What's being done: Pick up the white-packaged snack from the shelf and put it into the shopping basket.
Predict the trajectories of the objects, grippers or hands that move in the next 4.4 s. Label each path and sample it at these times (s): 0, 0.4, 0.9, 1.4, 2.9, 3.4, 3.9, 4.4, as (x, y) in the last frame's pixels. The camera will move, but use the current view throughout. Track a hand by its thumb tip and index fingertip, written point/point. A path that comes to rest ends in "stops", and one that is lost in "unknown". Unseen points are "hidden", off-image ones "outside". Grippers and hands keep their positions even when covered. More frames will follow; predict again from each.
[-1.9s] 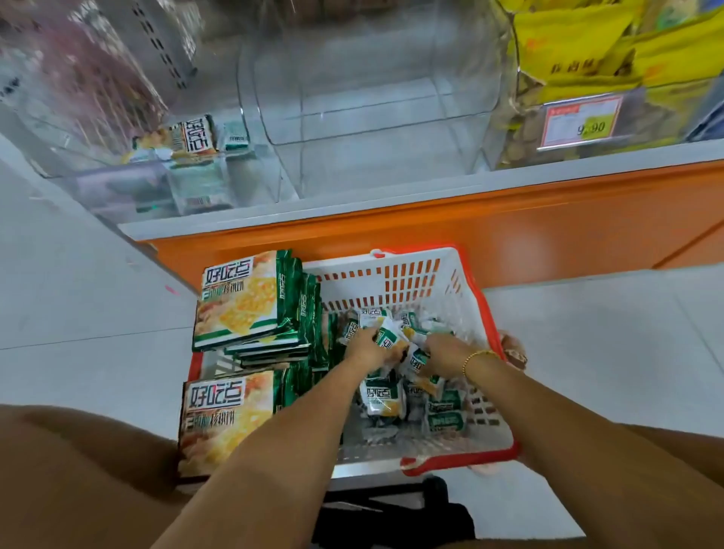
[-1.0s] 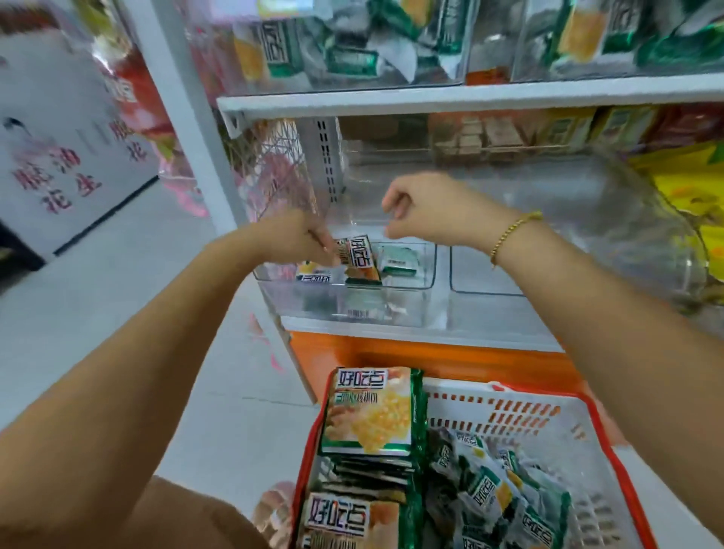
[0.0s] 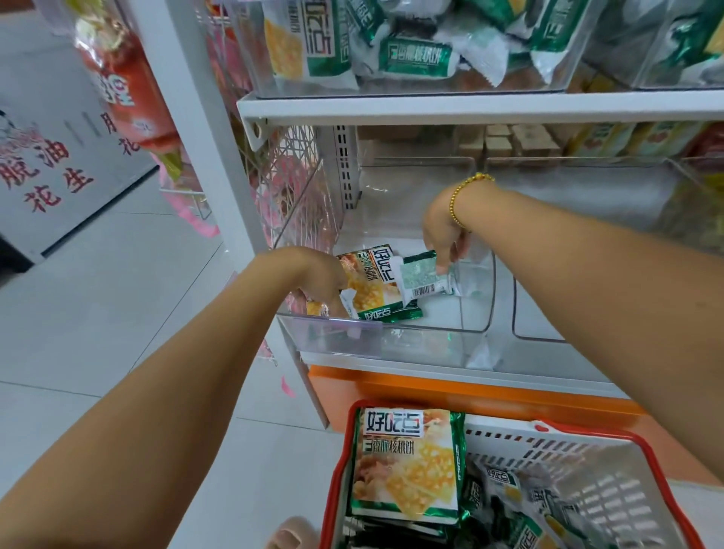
small white-green snack packet: (328, 304) (355, 292) (360, 297) (368, 263) (533, 545) stops
small white-green snack packet: (424, 275) (420, 276) (427, 293) (447, 258) (588, 546) stops
large green-edged biscuit pack: (376, 284) (376, 284) (376, 284) (376, 284) (376, 284) (367, 288) (371, 285) (421, 290)
left hand: (348, 316)/(328, 300) (377, 277)/(356, 283) (379, 276)/(346, 288) (380, 230)/(363, 257) (595, 418)/(565, 458) (380, 286)/(356, 284) (391, 290)/(353, 274) (449, 285)/(401, 281)
right hand: (436, 276)/(440, 251) (419, 303)/(423, 268) (430, 316)/(421, 281) (441, 296)/(443, 240) (623, 431)/(668, 454) (498, 256)/(498, 236) (506, 253)/(494, 243) (500, 260)/(494, 247)

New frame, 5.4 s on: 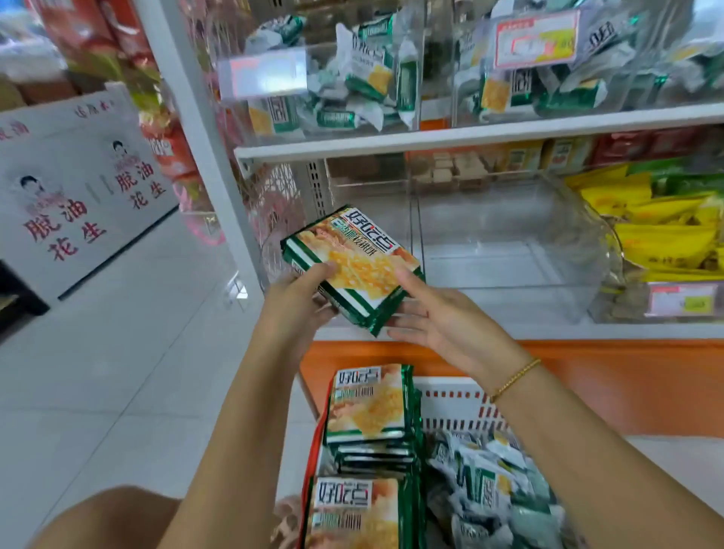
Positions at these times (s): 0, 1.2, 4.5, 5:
large green-edged biscuit pack: (353, 266) (347, 530) hidden hidden
small white-green snack packet: (275, 34) hidden hidden outside
small white-green snack packet: (365, 66) hidden (351, 46) outside
left hand: (336, 269)/(335, 269) (326, 472)/(321, 487) unknown
right hand: (389, 273)/(379, 291) (373, 493)/(398, 452) (352, 74)/(348, 40) outside

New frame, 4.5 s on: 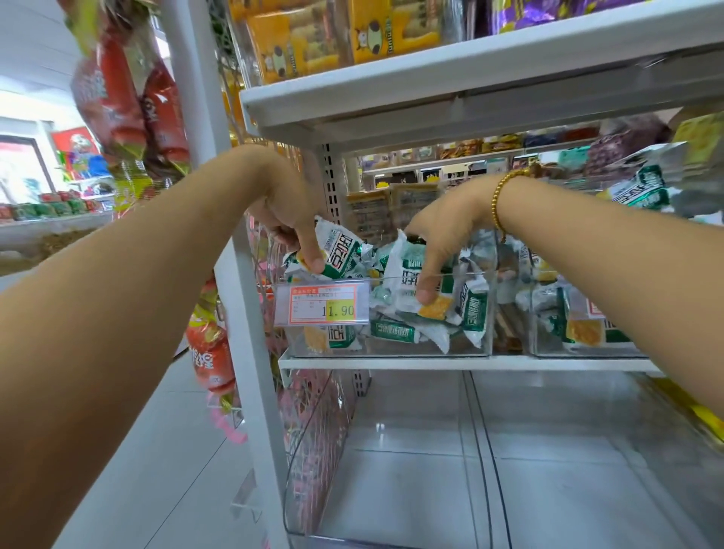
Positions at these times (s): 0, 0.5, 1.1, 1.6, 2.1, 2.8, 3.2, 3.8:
small white-green snack packet: hidden (353, 233) outside outside outside stops
small white-green snack packet: (417, 278) (432, 206) outside outside outside stops
right hand: (417, 300)/(405, 252) (407, 236)/(429, 190) outside outside outside (399, 245)/(409, 230) (400, 301)/(411, 294) (397, 312)/(394, 290)

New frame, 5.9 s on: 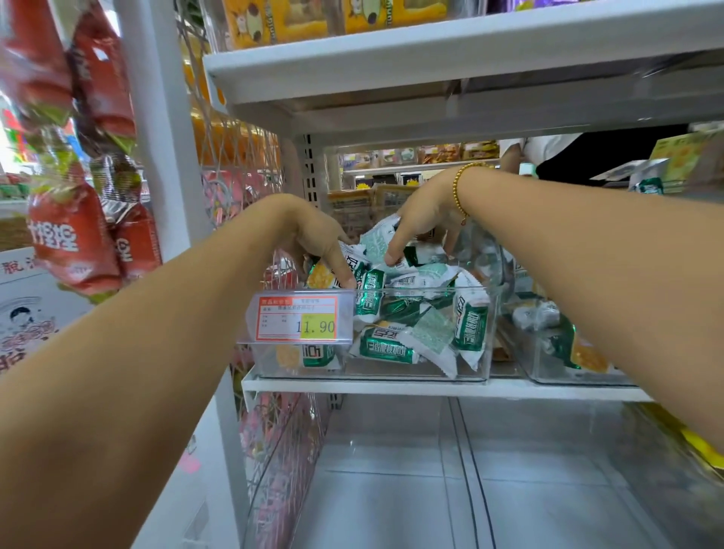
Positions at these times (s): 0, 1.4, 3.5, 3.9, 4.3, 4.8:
small white-green snack packet: (337, 269) outside hidden hidden hidden hidden
small white-green snack packet: (388, 241) outside hidden hidden hidden hidden
small white-green snack packet: hidden hidden hidden (621, 257) (655, 259) (715, 263)
left hand: (354, 282)/(348, 240) outside unknown
right hand: (385, 267)/(395, 231) outside unknown

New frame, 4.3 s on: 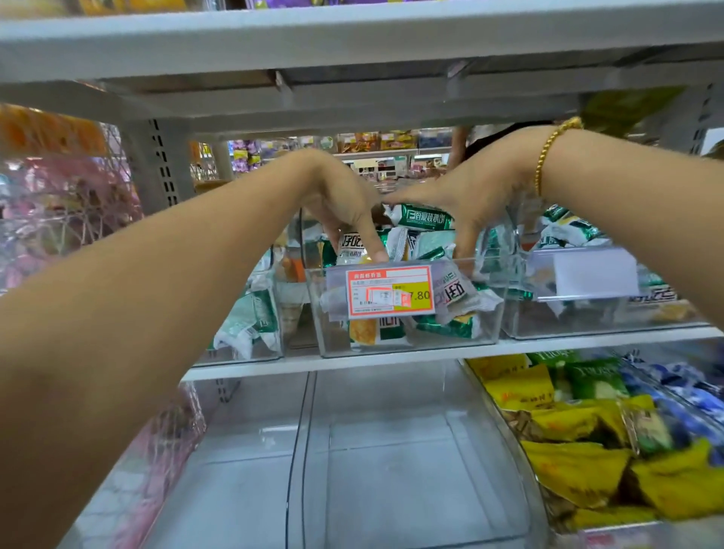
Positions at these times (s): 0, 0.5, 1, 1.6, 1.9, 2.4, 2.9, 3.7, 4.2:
small white-green snack packet: (375, 242) (376, 243) (342, 193) outside outside outside outside stops
bunch of white-green snack packets: hidden (427, 224) (425, 158) hidden outside outside outside stops

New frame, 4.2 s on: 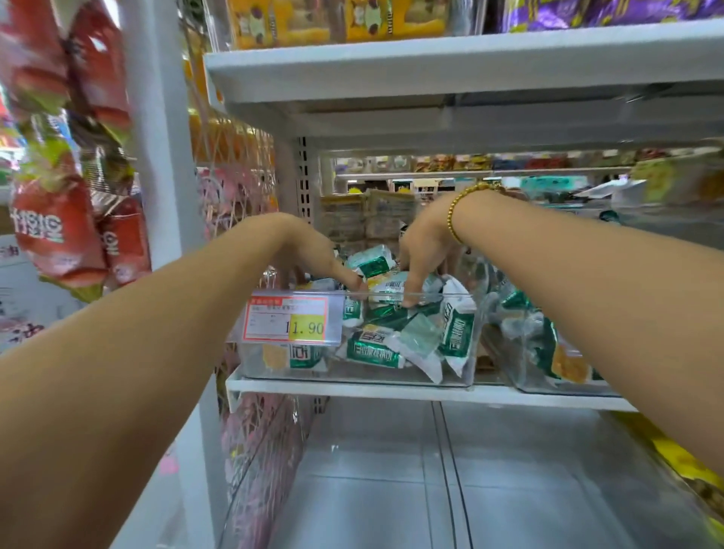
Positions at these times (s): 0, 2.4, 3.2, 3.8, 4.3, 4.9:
small white-green snack packet: (348, 301) (332, 281) (337, 209) outside outside outside
small white-green snack packet: (372, 264) (380, 274) (415, 235) outside outside outside
left hand: (366, 291)/(331, 272) (352, 285)/(332, 280) (350, 182)/(332, 216) outside outside outside
right hand: (403, 317)/(407, 268) (337, 264)/(372, 261) (374, 215)/(387, 223) outside outside outside

